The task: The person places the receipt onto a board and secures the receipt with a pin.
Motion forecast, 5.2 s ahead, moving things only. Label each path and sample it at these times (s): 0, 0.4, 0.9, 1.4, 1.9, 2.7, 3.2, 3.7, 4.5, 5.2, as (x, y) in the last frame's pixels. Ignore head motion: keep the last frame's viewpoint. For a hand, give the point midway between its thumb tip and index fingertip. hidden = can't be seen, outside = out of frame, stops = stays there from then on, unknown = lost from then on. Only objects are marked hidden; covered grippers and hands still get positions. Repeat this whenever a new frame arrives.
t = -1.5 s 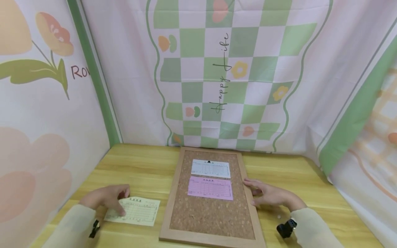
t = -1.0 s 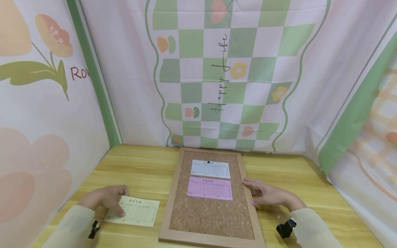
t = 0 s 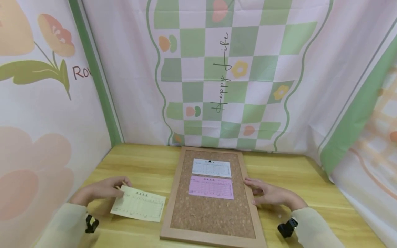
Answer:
yellow paper receipt: (139, 204) (143, 200) (144, 189) (154, 187) (168, 187) (189, 188) (198, 191) (203, 195) (209, 200) (211, 210)
left hand: (135, 193) (139, 187) (139, 178) (147, 175) (161, 177) (181, 177) (190, 180) (195, 183) (198, 188) (199, 200)
right hand: (256, 190) (255, 190) (255, 190) (256, 190) (255, 191) (250, 188) (239, 191) (237, 194) (243, 199) (244, 208)

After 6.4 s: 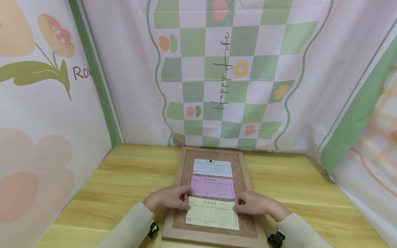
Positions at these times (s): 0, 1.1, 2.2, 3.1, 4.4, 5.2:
left hand: (200, 203) (198, 206) (197, 210) stops
right hand: (244, 209) (242, 205) (251, 200) (279, 203) (290, 215) (283, 210)

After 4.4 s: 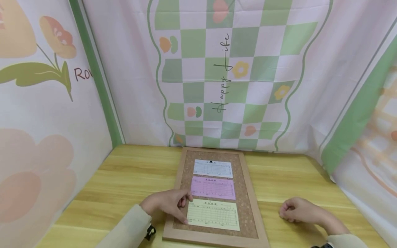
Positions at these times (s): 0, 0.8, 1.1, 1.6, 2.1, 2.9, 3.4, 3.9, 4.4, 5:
small white push pin: (281, 216) (275, 212) (268, 207) (252, 200) (237, 199) (218, 200) (211, 199) stops
right hand: (291, 216) (283, 211) (275, 205) (260, 198) (246, 198) (227, 200) (219, 199) stops

